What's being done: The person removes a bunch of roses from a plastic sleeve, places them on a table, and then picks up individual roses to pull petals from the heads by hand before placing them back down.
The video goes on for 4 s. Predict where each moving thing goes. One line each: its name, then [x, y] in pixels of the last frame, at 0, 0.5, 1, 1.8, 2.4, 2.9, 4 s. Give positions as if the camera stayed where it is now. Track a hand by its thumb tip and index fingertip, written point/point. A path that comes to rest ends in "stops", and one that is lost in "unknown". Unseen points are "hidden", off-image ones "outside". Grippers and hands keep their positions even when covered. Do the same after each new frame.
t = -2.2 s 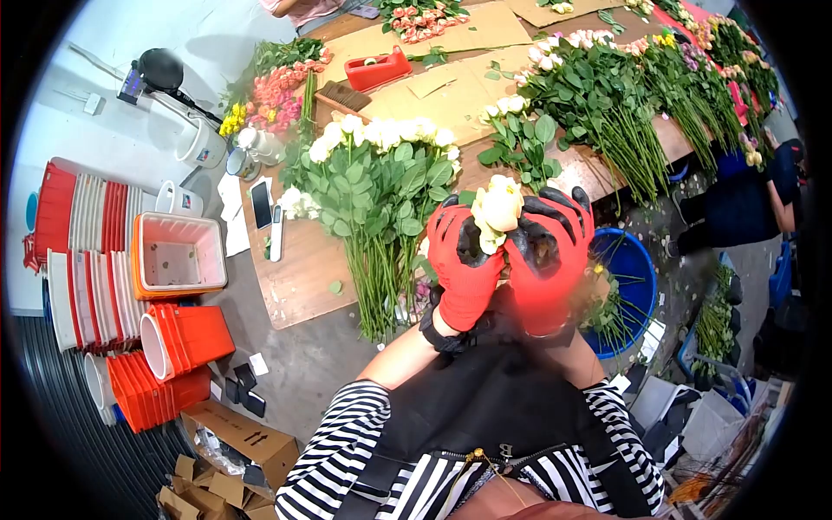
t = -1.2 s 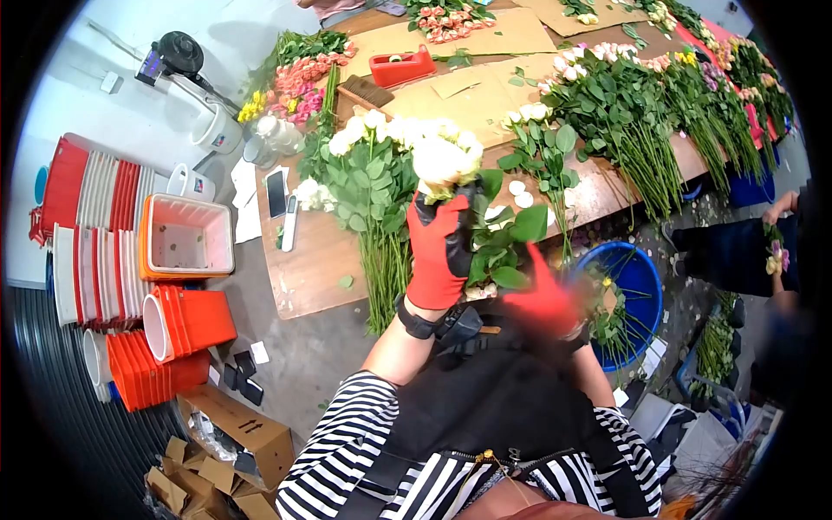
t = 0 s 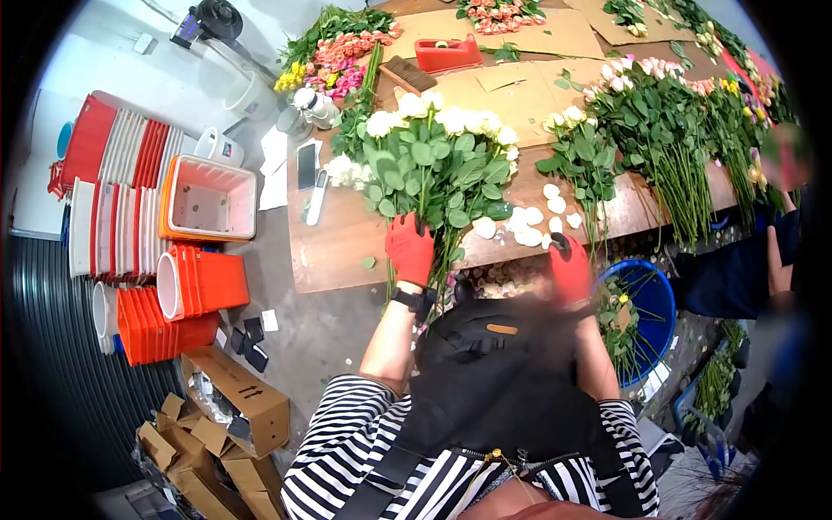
cream-white rose: hidden [481, 112] [536, 189] [552, 229] [537, 231] [551, 238] [548, 237]
left hand: [427, 229]/[413, 218] [467, 236]/[461, 218] [507, 237]/[501, 190] [540, 275]/[525, 240] [531, 267]/[518, 234] [539, 264]/[523, 234] [534, 264]/[529, 230]
right hand: [551, 251]/[558, 238] [511, 227]/[522, 194] [526, 256]/[536, 240] [560, 267]/[590, 236] [607, 259]/[620, 229] [566, 262]/[589, 244] [568, 262]/[592, 235]

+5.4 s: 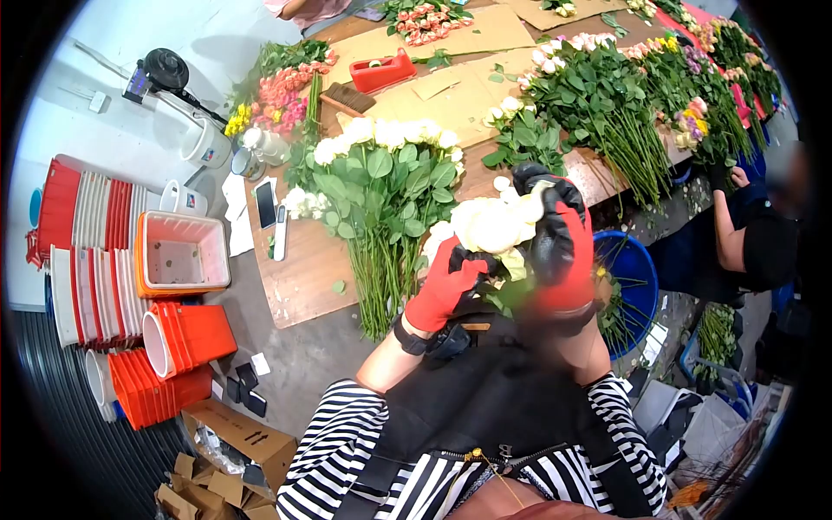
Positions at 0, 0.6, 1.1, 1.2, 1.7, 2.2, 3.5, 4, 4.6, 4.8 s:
cream-white rose: [491, 229] [481, 219] [490, 218] [498, 228] [484, 212] [482, 210] hidden hidden hidden hidden
cream-white rose: hidden hidden hidden hidden hidden hidden hidden hidden [450, 133] [500, 116]
left hand: [475, 259]/[472, 225] [469, 251]/[469, 223] [482, 250]/[469, 218] [488, 252]/[472, 218] [477, 235]/[456, 214] [480, 232]/[463, 211] [510, 282]/[505, 251] [383, 252]/[364, 240] [429, 266]/[416, 247] [441, 252]/[420, 219]
right hand: [542, 214]/[537, 189] [525, 228]/[526, 199] [546, 237]/[540, 195] [548, 233]/[546, 194] [504, 239]/[523, 208] [483, 261]/[495, 246] [520, 213]/[529, 188] [476, 292]/[474, 271] [437, 217]/[435, 197] [470, 207]/[473, 186]

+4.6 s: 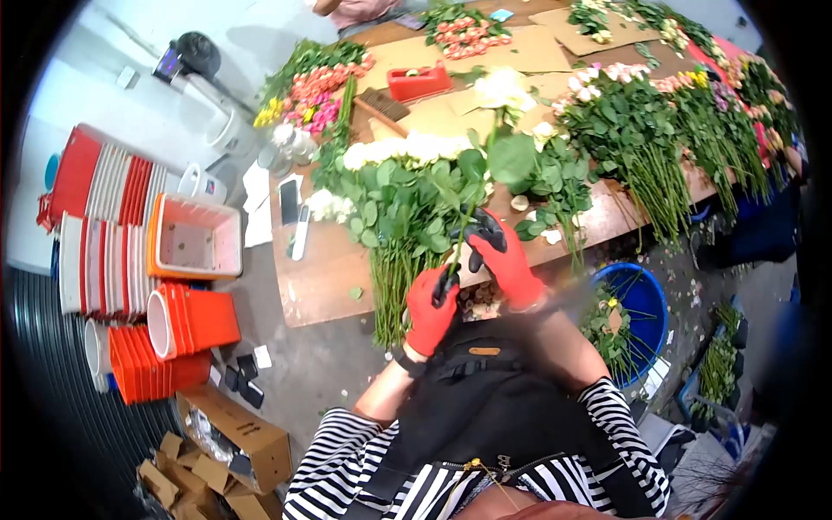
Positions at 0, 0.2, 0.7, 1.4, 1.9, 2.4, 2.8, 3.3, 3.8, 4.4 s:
cream-white rose: [489, 156] [541, 146] [506, 206] [529, 258] [513, 247] [524, 254] [525, 249] [514, 232] [527, 244] [519, 238]
left hand: [455, 286]/[444, 266] [470, 275]/[453, 241] [493, 241]/[489, 221] [516, 291]/[514, 261] [504, 282]/[491, 251] [506, 286]/[489, 259] [513, 280]/[496, 254] [514, 271]/[498, 244] [524, 280]/[512, 256] [516, 273]/[499, 241]
right hand: [470, 241]/[469, 219] [502, 233]/[506, 213] [510, 300]/[516, 274] [555, 281]/[572, 254] [612, 304]/[596, 281] [538, 294]/[568, 260] [534, 296]/[558, 276] [593, 319]/[592, 290] [561, 272]/[576, 242] [568, 271]/[584, 231]

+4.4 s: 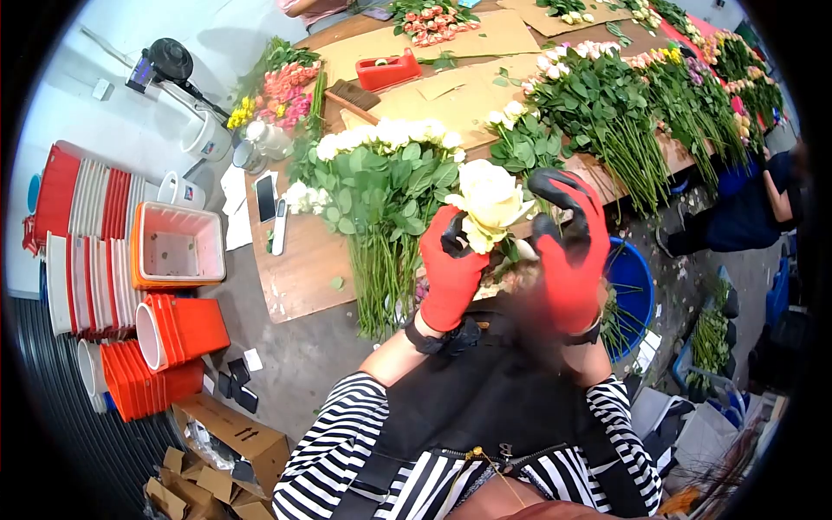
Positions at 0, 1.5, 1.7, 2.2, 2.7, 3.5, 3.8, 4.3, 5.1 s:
right hand: [539, 229]/[550, 186] [529, 231]/[546, 207] [579, 229]/[563, 196] [531, 223]/[540, 194] [556, 223]/[551, 183] [597, 232]/[584, 196] [528, 230]/[549, 191] [515, 223]/[537, 191] [558, 225]/[565, 171]

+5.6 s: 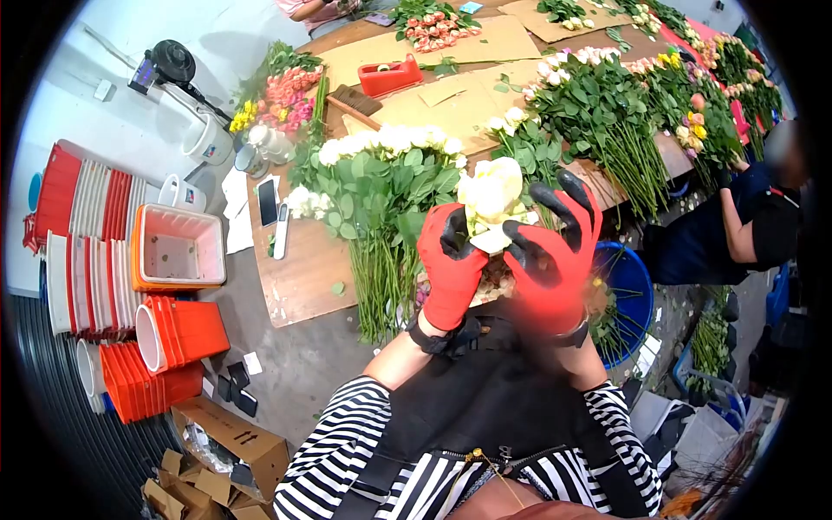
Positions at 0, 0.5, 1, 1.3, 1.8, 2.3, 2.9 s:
cream-white rose: [493, 201] [488, 196] [479, 193] [472, 187] [498, 215] [499, 233] [490, 232]
left hand: [487, 234]/[467, 210] [488, 231]/[462, 209] [479, 232]/[454, 207] [465, 227]/[451, 202] [489, 247]/[481, 205] [486, 258]/[485, 223] [481, 253]/[488, 224]
right hand: [515, 251]/[517, 227] [502, 255]/[526, 207] [500, 266]/[513, 237] [543, 257]/[554, 216] [546, 236]/[558, 186] [526, 230]/[523, 197] [576, 235]/[558, 199]

